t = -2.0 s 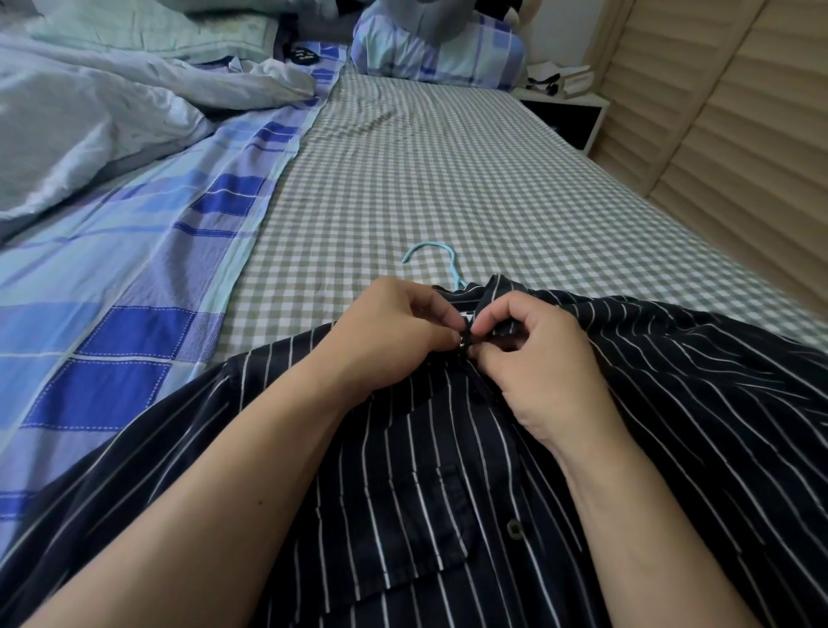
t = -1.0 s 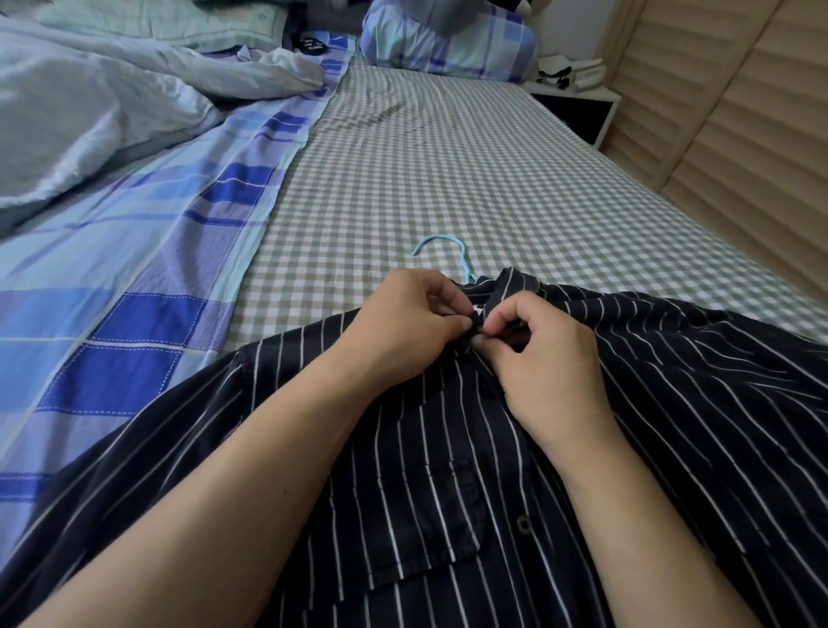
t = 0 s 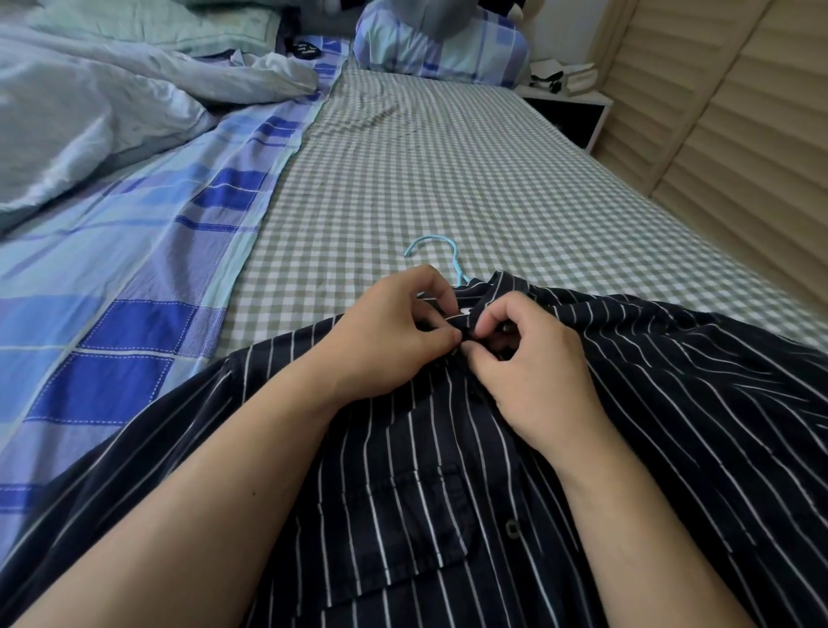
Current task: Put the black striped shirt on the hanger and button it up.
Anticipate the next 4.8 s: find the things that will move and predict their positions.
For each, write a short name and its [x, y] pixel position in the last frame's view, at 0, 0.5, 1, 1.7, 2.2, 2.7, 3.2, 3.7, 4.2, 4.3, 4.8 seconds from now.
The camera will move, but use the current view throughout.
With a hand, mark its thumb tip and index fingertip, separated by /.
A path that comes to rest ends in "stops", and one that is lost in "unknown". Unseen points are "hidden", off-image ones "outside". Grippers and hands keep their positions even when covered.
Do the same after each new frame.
black striped shirt: [505, 518] [505, 518] [506, 520] [485, 458] [484, 445] [514, 515] [558, 618] outside [555, 565] [559, 571] [572, 597]
light blue hanger: [459, 273] [459, 273] [459, 273] [459, 244] [453, 212] [464, 268] stops
left hand: [457, 333]/[452, 315] [451, 333]/[447, 320] [466, 341]/[461, 320] [415, 277]/[417, 257] [422, 234]/[411, 232] [423, 437]/[411, 349] [522, 601]/[497, 570] [518, 445]/[530, 466] [525, 419]/[505, 387] [524, 413]/[504, 391] [586, 520]/[543, 424]
right hand: [463, 345]/[478, 338] [462, 344]/[488, 338] [514, 337]/[500, 287] [447, 265]/[466, 281] [442, 219]/[462, 249] [499, 190]/[502, 210] [586, 526]/[567, 469] [564, 442]/[553, 429] [586, 390]/[592, 416] [603, 377]/[599, 392] [584, 361]/[573, 386]

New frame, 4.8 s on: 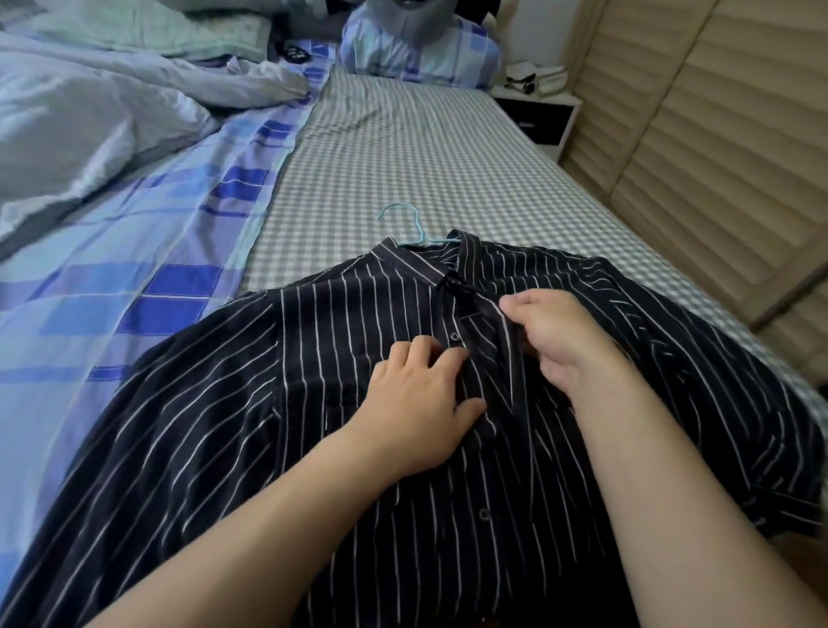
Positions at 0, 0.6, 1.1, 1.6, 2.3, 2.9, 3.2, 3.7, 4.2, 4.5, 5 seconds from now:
black striped shirt: [481, 447] [483, 441] [486, 437] [486, 442] [484, 440] [482, 444] [483, 442] [483, 442] [479, 415] [465, 339] [465, 387]
light blue hanger: [422, 237] [422, 237] [422, 237] [422, 237] [422, 237] [422, 237] [422, 237] [422, 237] [422, 237] [424, 149] [417, 218]
left hand: [485, 392]/[467, 342] [448, 335]/[450, 321] [445, 335]/[450, 336] [448, 333]/[449, 332] [444, 334]/[450, 335] [442, 332]/[436, 330] [440, 335]/[426, 324] [437, 337]/[437, 327] [371, 295]/[391, 290] [414, 276]/[403, 253] [407, 327]/[382, 289]
right hand: [498, 301]/[490, 319] [475, 339]/[466, 340] [475, 340]/[459, 334] [468, 343]/[456, 334] [462, 347]/[456, 335] [482, 339]/[466, 327] [454, 329]/[451, 330] [457, 330]/[456, 337] [487, 258]/[485, 265] [491, 155]/[492, 170] [456, 277]/[466, 282]

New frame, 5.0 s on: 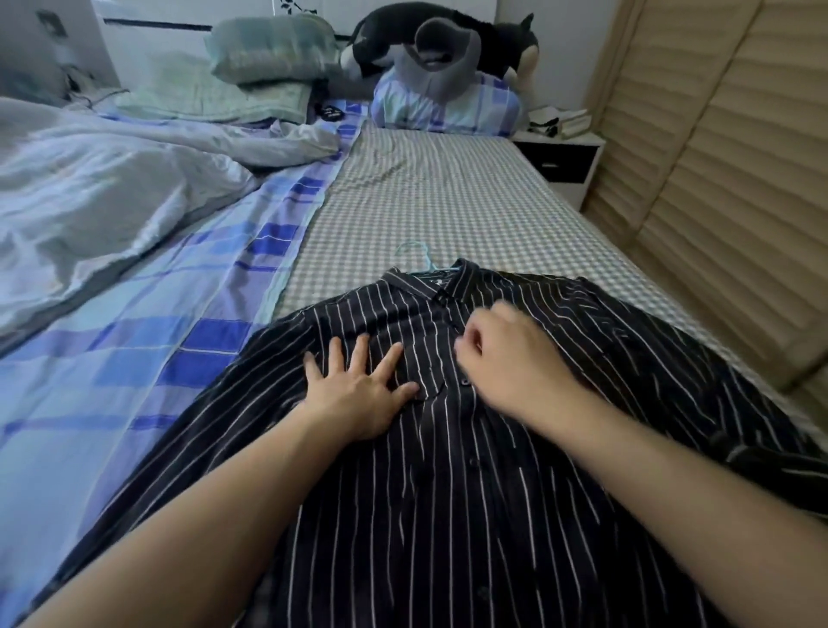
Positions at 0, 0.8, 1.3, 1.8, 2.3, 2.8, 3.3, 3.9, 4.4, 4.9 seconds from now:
black striped shirt: [471, 440] [486, 490] [530, 517] [490, 468] [495, 463] [494, 469] [495, 472] [490, 467] stops
left hand: [414, 380]/[393, 341] [492, 608]/[459, 616] outside [461, 396]/[473, 379] [478, 396]/[485, 393] [473, 402]/[478, 398] [474, 401]/[473, 396] [467, 393]/[471, 390] [472, 390]/[465, 388] [464, 398]/[453, 380]
right hand: [457, 336]/[468, 341] [529, 559]/[540, 511] [605, 571]/[570, 529] [485, 401]/[495, 392] [485, 390]/[487, 386] [499, 393]/[489, 397] [493, 391]/[487, 390] [481, 401]/[482, 399] [493, 403]/[480, 393] [485, 396]/[474, 387]

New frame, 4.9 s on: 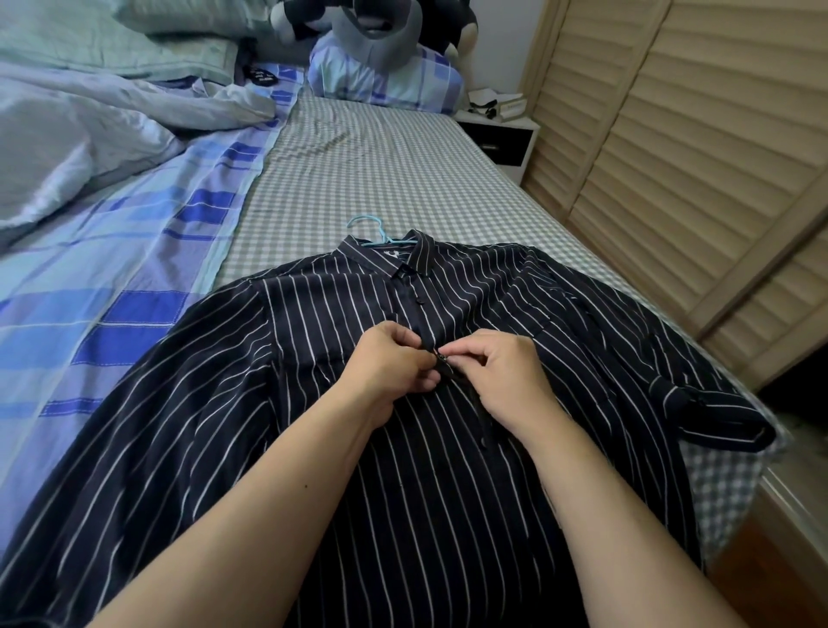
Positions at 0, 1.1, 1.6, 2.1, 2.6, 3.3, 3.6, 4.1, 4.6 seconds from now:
black striped shirt: [455, 425] [468, 431] [479, 452] [485, 446] [486, 445] [488, 446] [489, 448] [482, 428] [477, 442]
left hand: [427, 362]/[416, 345] [436, 367]/[436, 365] [456, 469]/[467, 458] [477, 445]/[476, 431] [471, 443]/[478, 448] [475, 450]/[476, 451] [476, 451]/[476, 450] [486, 441]/[479, 459] [463, 439]/[450, 430]
right hand: [449, 359]/[438, 350] [488, 384]/[477, 371] [491, 450]/[496, 429] [513, 448]/[501, 450] [488, 447]/[482, 451] [489, 449]/[487, 448] [490, 453]/[489, 448] [494, 476]/[478, 469] [490, 452]/[482, 447]

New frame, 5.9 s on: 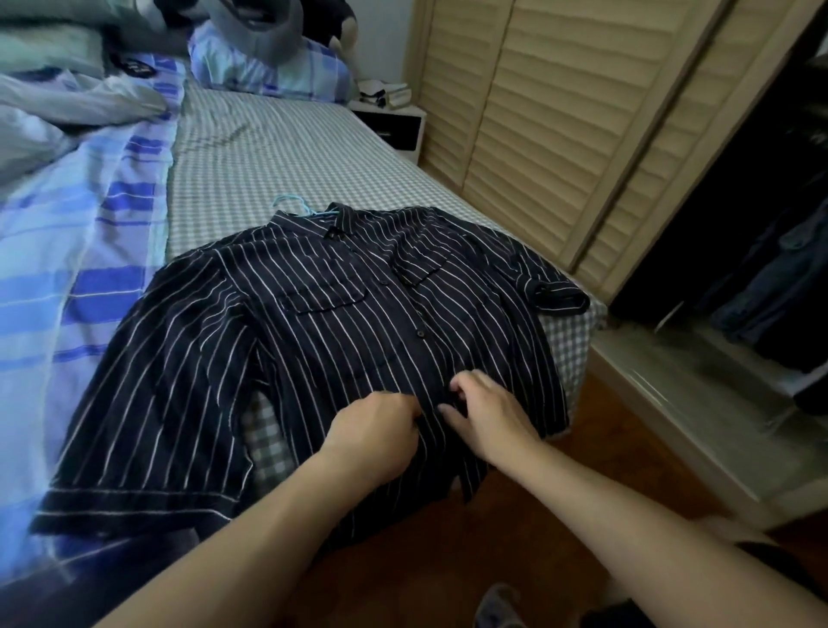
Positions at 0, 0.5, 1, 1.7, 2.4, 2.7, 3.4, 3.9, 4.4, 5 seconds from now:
left hand: [408, 412]/[422, 406] [416, 417]/[425, 398] [442, 401]/[445, 402] [454, 399]/[459, 400] [455, 397]/[460, 395] [455, 399]/[458, 395] [453, 399]/[458, 396] [449, 396]/[456, 399] [444, 389]/[450, 395] [436, 392]/[429, 388]
right hand: [441, 404]/[450, 388] [466, 399]/[460, 392] [472, 398]/[465, 394] [451, 401]/[448, 402] [477, 389]/[464, 383] [469, 389]/[460, 386] [466, 399]/[455, 400] [469, 404]/[456, 397] [471, 393]/[455, 389] [453, 399]/[451, 395]

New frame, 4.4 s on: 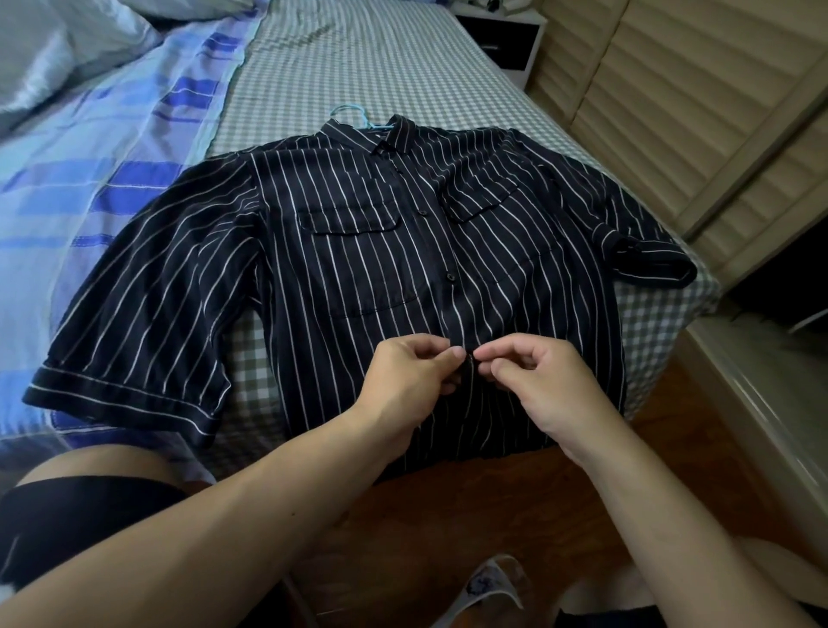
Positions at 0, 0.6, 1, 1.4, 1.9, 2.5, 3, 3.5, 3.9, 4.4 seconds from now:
black striped shirt: [449, 281] [448, 281] [448, 281] [438, 281] [394, 241] [406, 212] [411, 213] [433, 239] [434, 236] [441, 240]
light blue hanger: [367, 126] [367, 126] [367, 126] [367, 126] [366, 119] [362, 86] stops
left hand: [461, 350]/[467, 359] [451, 351]/[441, 346] [457, 358]/[454, 355] [363, 218]/[380, 223] [289, 152]/[283, 149] [324, 123]/[308, 110] [400, 294]/[393, 215] [407, 370]/[402, 323] [417, 311]/[415, 286] [423, 328]/[437, 308]
right hand: [493, 361]/[473, 353] [470, 364]/[468, 358] [475, 358]/[483, 368] [457, 205]/[442, 208] [445, 135]/[436, 140] [390, 112]/[406, 104] [401, 244]/[414, 197] [494, 309]/[512, 282] [647, 260]/[638, 255] [471, 302]/[479, 287]

